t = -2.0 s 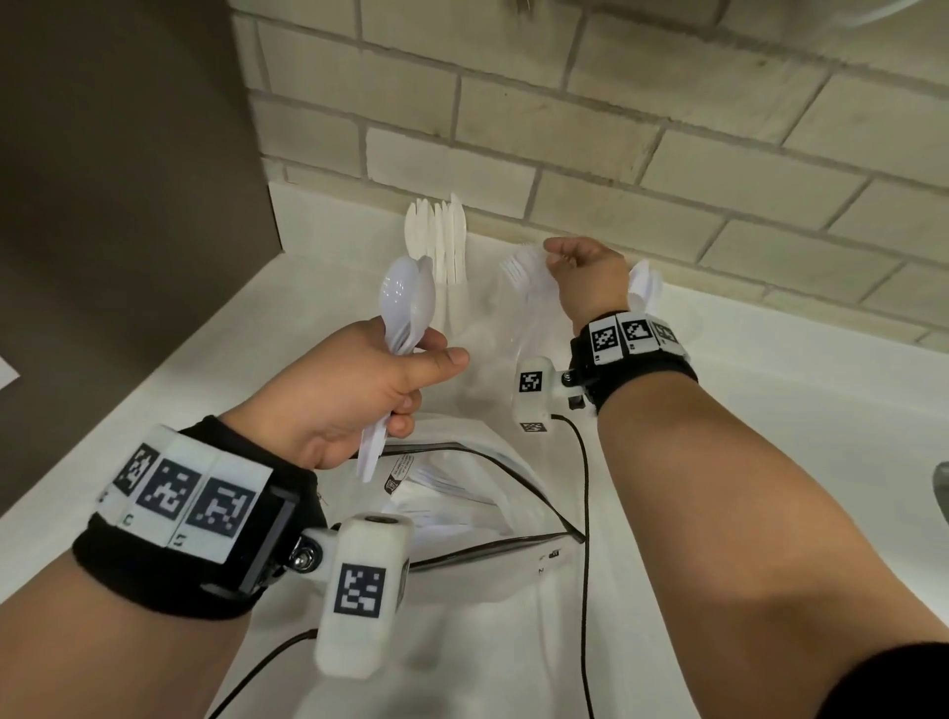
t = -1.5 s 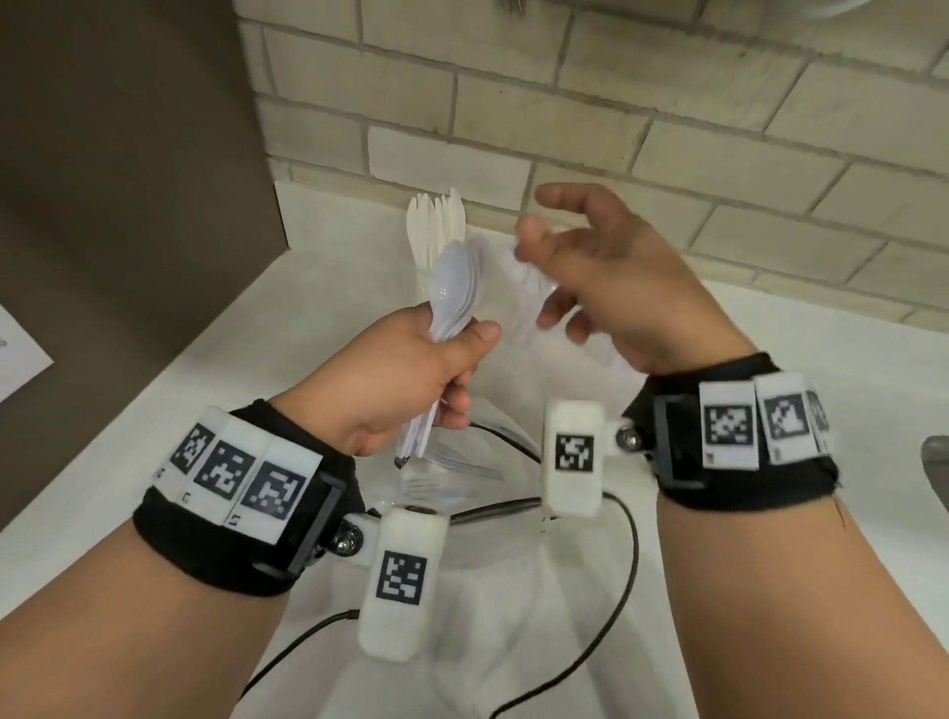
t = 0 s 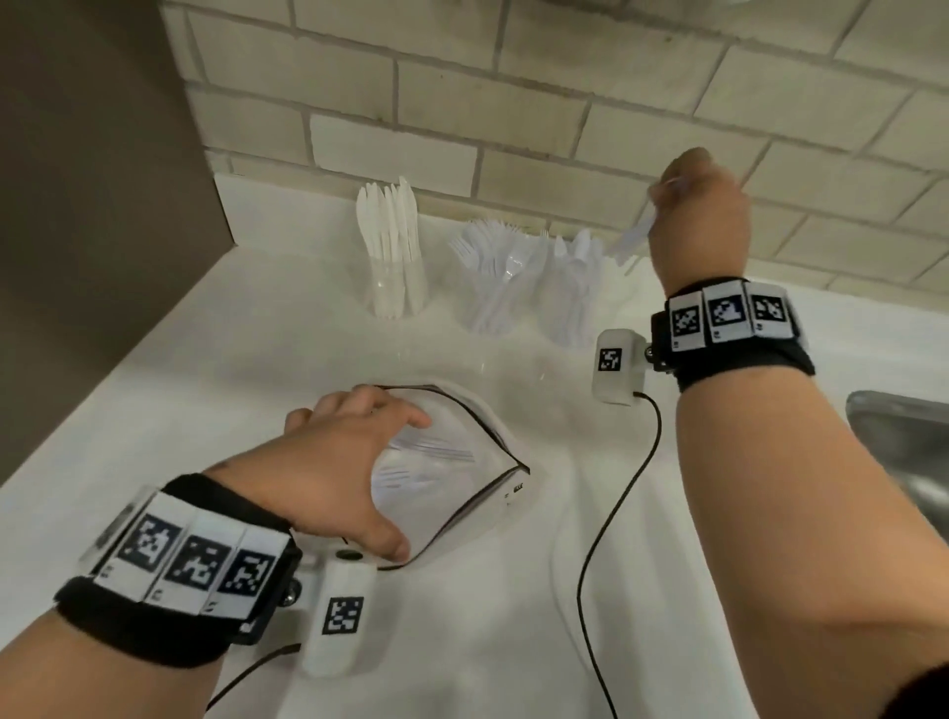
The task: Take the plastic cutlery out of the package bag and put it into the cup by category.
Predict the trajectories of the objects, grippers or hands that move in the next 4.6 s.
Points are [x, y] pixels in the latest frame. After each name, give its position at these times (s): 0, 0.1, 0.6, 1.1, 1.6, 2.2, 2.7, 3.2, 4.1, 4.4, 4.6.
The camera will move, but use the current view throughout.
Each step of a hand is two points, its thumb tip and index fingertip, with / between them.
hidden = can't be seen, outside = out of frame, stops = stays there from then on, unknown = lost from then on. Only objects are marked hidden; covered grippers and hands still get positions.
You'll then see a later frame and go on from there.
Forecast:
clear zip bag with black rim: [448, 474] [452, 472] [450, 474] [408, 487] [414, 474] [412, 464] [402, 467] [398, 470] [388, 481] [392, 471] [391, 479]
bunch of white plastic spoons: [641, 233] [612, 264] [575, 284] hidden hidden hidden hidden hidden hidden hidden hidden
bunch of mixed plastic cutlery: hidden hidden hidden hidden [417, 457] [407, 456] [406, 451] [424, 406] [389, 435] [396, 416] [396, 416]
left hand: [413, 558]/[440, 418] [421, 557]/[447, 413] [424, 552]/[445, 412] [434, 504]/[422, 414] [402, 526]/[413, 407] [388, 518]/[398, 420] [379, 520]/[380, 426] [386, 523]/[382, 427] [385, 512]/[379, 403] [388, 509]/[388, 377] [374, 518]/[375, 419]
right hand: [675, 185]/[672, 182] [643, 207]/[643, 204] [597, 228]/[603, 216] [421, 437]/[424, 431] [425, 483]/[445, 435] [430, 479]/[432, 454] [426, 476]/[428, 434] [420, 446]/[416, 406] [405, 464]/[436, 458] [412, 448]/[416, 417] [406, 446]/[429, 439]

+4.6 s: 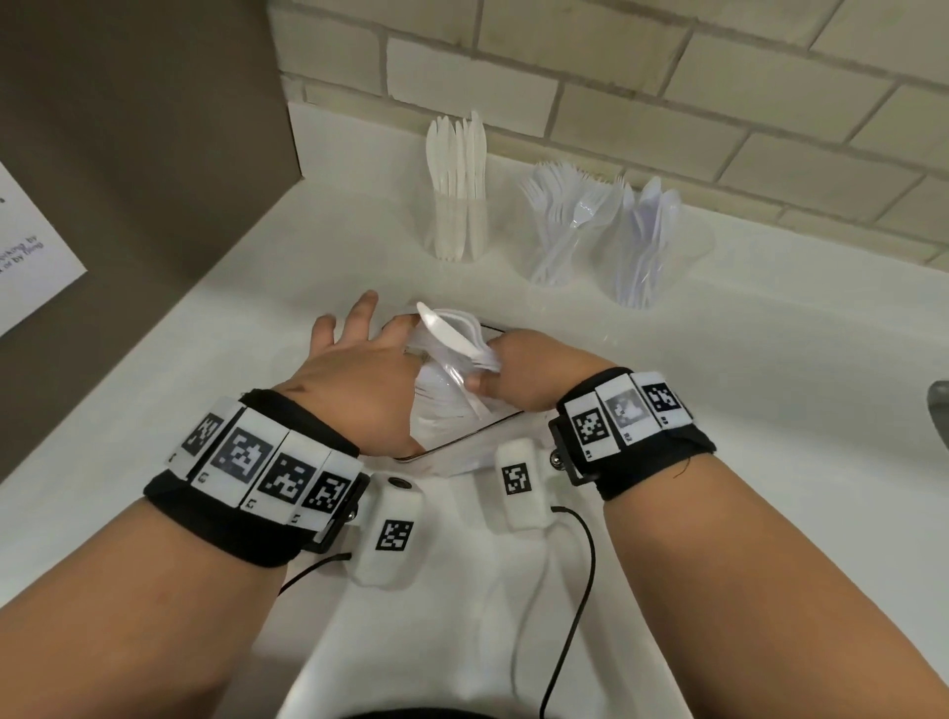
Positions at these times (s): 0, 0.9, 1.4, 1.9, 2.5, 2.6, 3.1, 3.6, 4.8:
clear zip bag with black rim: [457, 400] [452, 391] [453, 386] [485, 398] stops
bunch of mixed plastic cutlery: [457, 350] [472, 337] [497, 336] [573, 239] [519, 200] [506, 210] [478, 258] [423, 221] [460, 302]
left hand: [432, 441]/[436, 350] [435, 415]/[411, 358] [429, 416]/[419, 352] [429, 238]/[452, 254] [447, 256]/[506, 262] [457, 253]/[510, 247] [556, 302]/[538, 284] [496, 228]/[510, 270] [515, 306]/[473, 334]
right hand: [465, 378]/[485, 376] [492, 375]/[490, 360] [487, 377]/[489, 371] [534, 228]/[533, 222] [442, 220]/[452, 197] [433, 237]/[444, 218] [416, 355]/[414, 348] [395, 370]/[398, 350] [687, 15]/[648, 42]

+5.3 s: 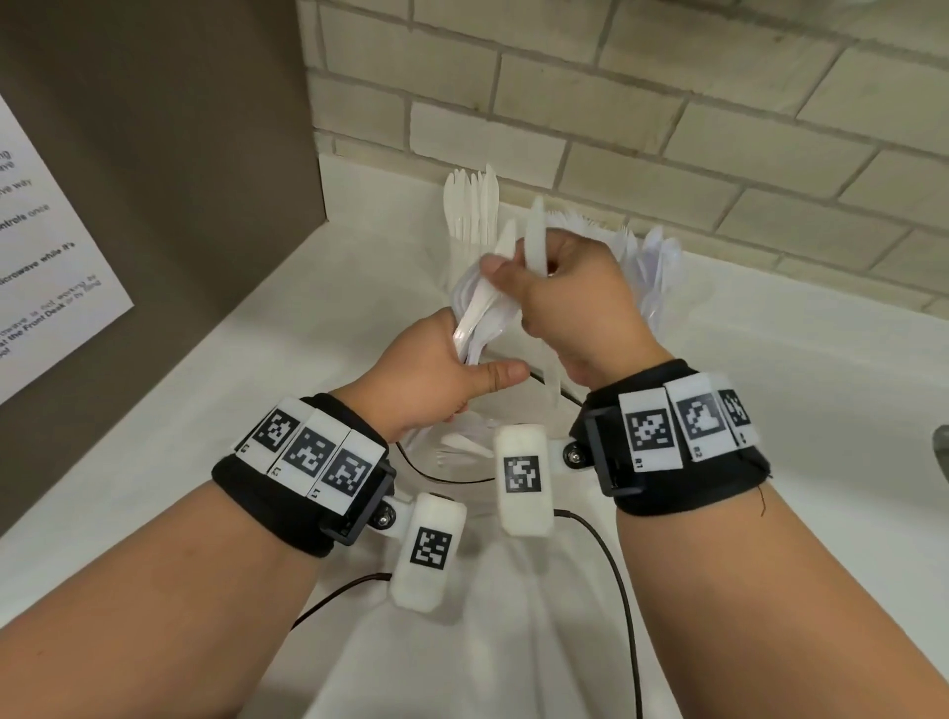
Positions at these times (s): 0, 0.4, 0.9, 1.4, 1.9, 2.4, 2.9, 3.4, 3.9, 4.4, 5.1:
bunch of mixed plastic cutlery: [474, 326] [463, 326] [411, 300] [415, 282] [417, 298] [475, 334] [477, 356] [469, 355] [464, 357] [459, 360] [467, 315]
few white plastic knives: [537, 274] [613, 219] [562, 118] [482, 192] [491, 213] hidden hidden hidden hidden hidden hidden
bunch of white plastic forks: hidden hidden hidden hidden hidden hidden [528, 315] [521, 332] [535, 332] [556, 315] [665, 219]
left hand: [526, 361]/[497, 340] [505, 332]/[483, 346] [432, 235]/[440, 288] [420, 228]/[442, 275] [422, 222]/[451, 280] [506, 305]/[552, 336] [508, 330]/[552, 362] [506, 322]/[540, 350] [505, 336]/[538, 353] [498, 337]/[535, 355] [514, 289]/[529, 340]
right hand: [486, 260]/[495, 268] [668, 155]/[651, 155] [574, 122]/[556, 101] [488, 194]/[495, 188] [500, 166]/[516, 133] [565, 228]/[532, 254] [508, 285]/[533, 299] [540, 275]/[526, 293] [547, 281]/[522, 294] [501, 313]/[516, 332] [643, 192]/[636, 197]

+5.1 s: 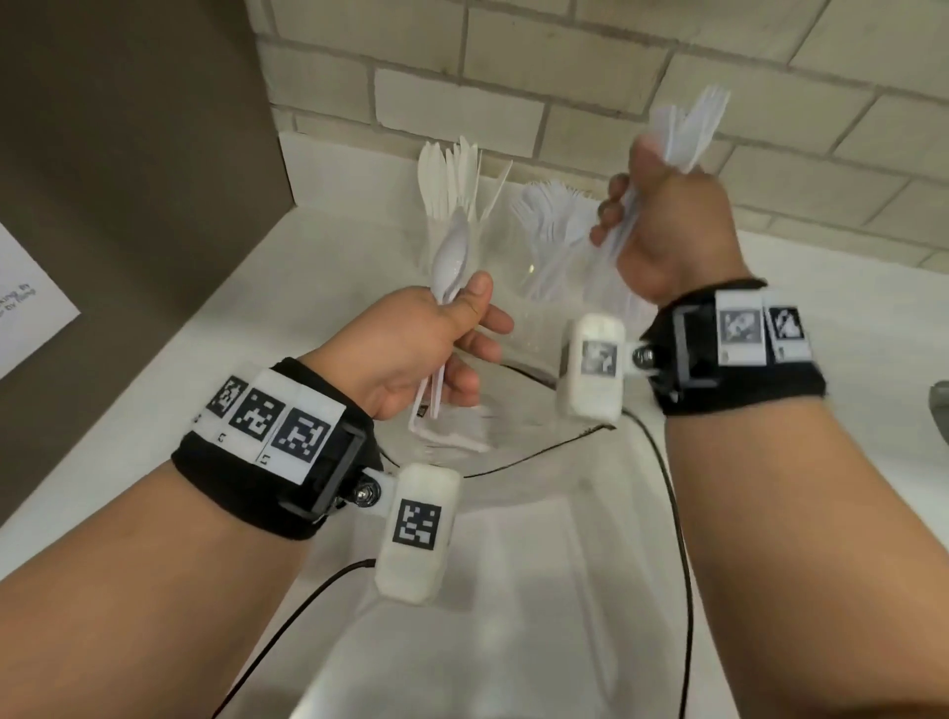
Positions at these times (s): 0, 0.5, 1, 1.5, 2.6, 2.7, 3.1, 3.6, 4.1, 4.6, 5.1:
clear zip bag with black rim: [501, 430] [501, 430] [501, 430] [501, 430] [501, 431] [502, 430] [497, 429] [459, 423] [455, 426] [459, 432] [459, 373]
bunch of mixed plastic cutlery: [443, 304] [501, 295] [510, 299] [504, 284] [706, 181] [677, 213] hidden hidden hidden hidden hidden
bunch of white plastic forks: [652, 185] [592, 178] [539, 211] [562, 226] hidden hidden hidden hidden hidden hidden hidden
bunch of mixed plastic cutlery: [452, 430] [452, 430] [452, 430] [452, 430] [452, 430] [452, 430] [452, 430] [450, 437] [458, 423] [477, 406] [506, 336]
left hand: [492, 272]/[513, 326] [530, 294]/[536, 295] [534, 296]/[541, 299] [521, 283]/[536, 300] [473, 499]/[498, 381] [474, 499]/[497, 381] [476, 499]/[492, 381] [447, 464]/[434, 402] [424, 488]/[427, 378] [442, 484]/[451, 401] [511, 505]/[504, 429]
right hand: [627, 156]/[620, 162] [554, 181]/[568, 165] [557, 178]/[547, 164] [612, 149]/[590, 129] [711, 193]/[716, 147] [683, 215]/[687, 179] [615, 207]/[607, 195] [474, 484]/[471, 403] [483, 462]/[477, 419] [500, 446]/[474, 401] [494, 377]/[487, 351]

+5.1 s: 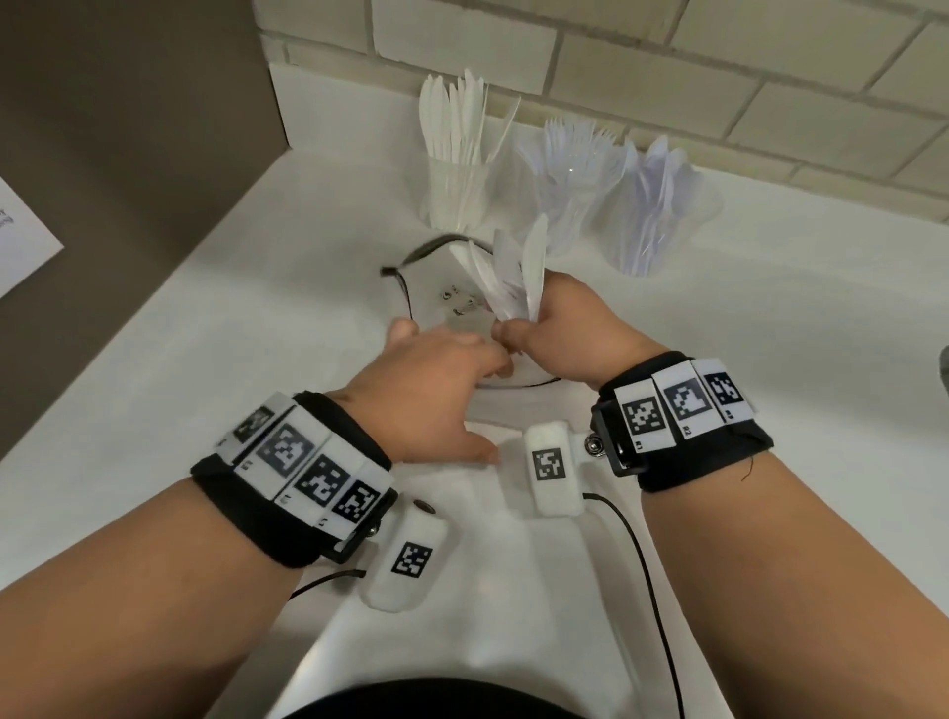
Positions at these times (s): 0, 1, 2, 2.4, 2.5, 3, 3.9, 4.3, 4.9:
clear zip bag with black rim: [463, 319] [459, 377] [467, 357] [471, 372] [471, 372] [471, 372] [471, 372] [457, 353] [484, 343]
bunch of mixed plastic cutlery: [512, 285] [464, 357] [562, 244] [527, 267] [527, 267] [499, 267] [515, 271] [630, 188] [470, 242]
left hand: [513, 450]/[508, 376] [409, 431]/[482, 414] [465, 455]/[446, 432] [481, 298]/[477, 286] [475, 290]/[468, 285] [559, 229]/[493, 113] [415, 220]/[432, 200] [354, 362]/[386, 325] [532, 221]/[535, 240]
right hand: [498, 324]/[492, 298] [484, 423]/[473, 363] [504, 277]/[503, 243] [481, 288]/[479, 263] [481, 294]/[482, 265] [435, 319]/[439, 285] [464, 289]/[465, 268] [548, 188]/[567, 178] [411, 340]/[408, 298]

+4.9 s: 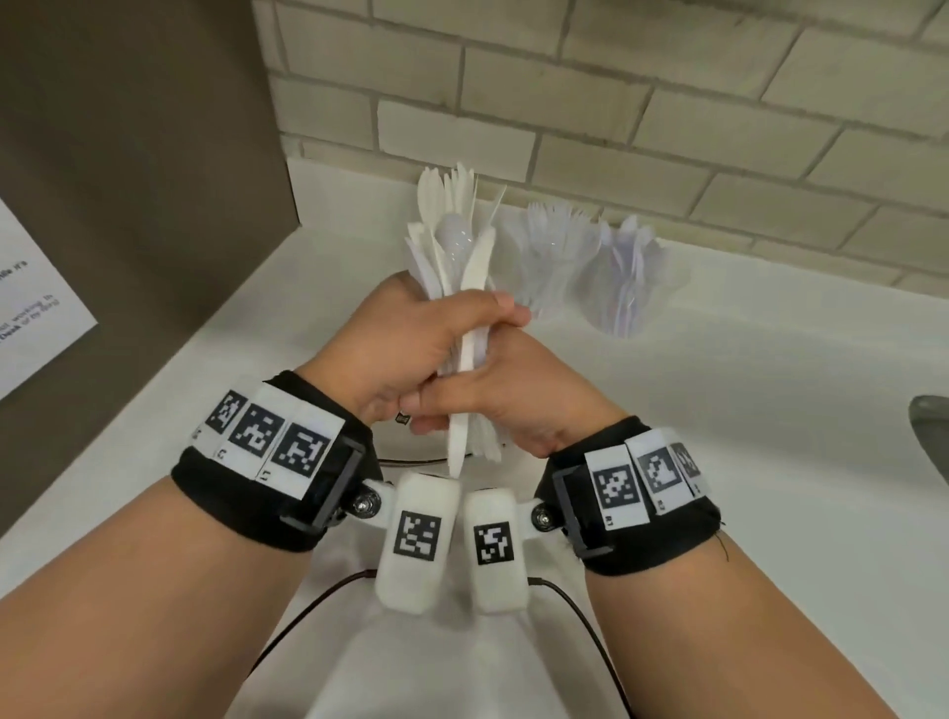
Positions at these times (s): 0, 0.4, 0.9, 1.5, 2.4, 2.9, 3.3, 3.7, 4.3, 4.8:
bunch of mixed plastic cutlery: [460, 319] [454, 301] [395, 279] [436, 333] [436, 338] [427, 330] [434, 328] [439, 339] [432, 348] [427, 327]
few white plastic knives: hidden hidden hidden [477, 321] [513, 290] [503, 235] [499, 242] [503, 251] [516, 283] [516, 275]
left hand: [512, 302]/[516, 316] [511, 298]/[503, 328] [445, 275]/[442, 299] [472, 302]/[481, 341] [470, 324]/[492, 345] [461, 322]/[463, 346] [475, 321]/[465, 358] [465, 336]/[473, 359] [459, 318]/[479, 341] [451, 306]/[474, 327]
right hand: [407, 405]/[405, 366] [412, 409]/[413, 386] [451, 313]/[474, 327] [509, 258]/[510, 270] [521, 236]/[510, 250] [435, 254]/[469, 244] [454, 276]/[463, 280] [455, 276]/[477, 291] [465, 234]/[470, 255] [478, 233]/[475, 250]

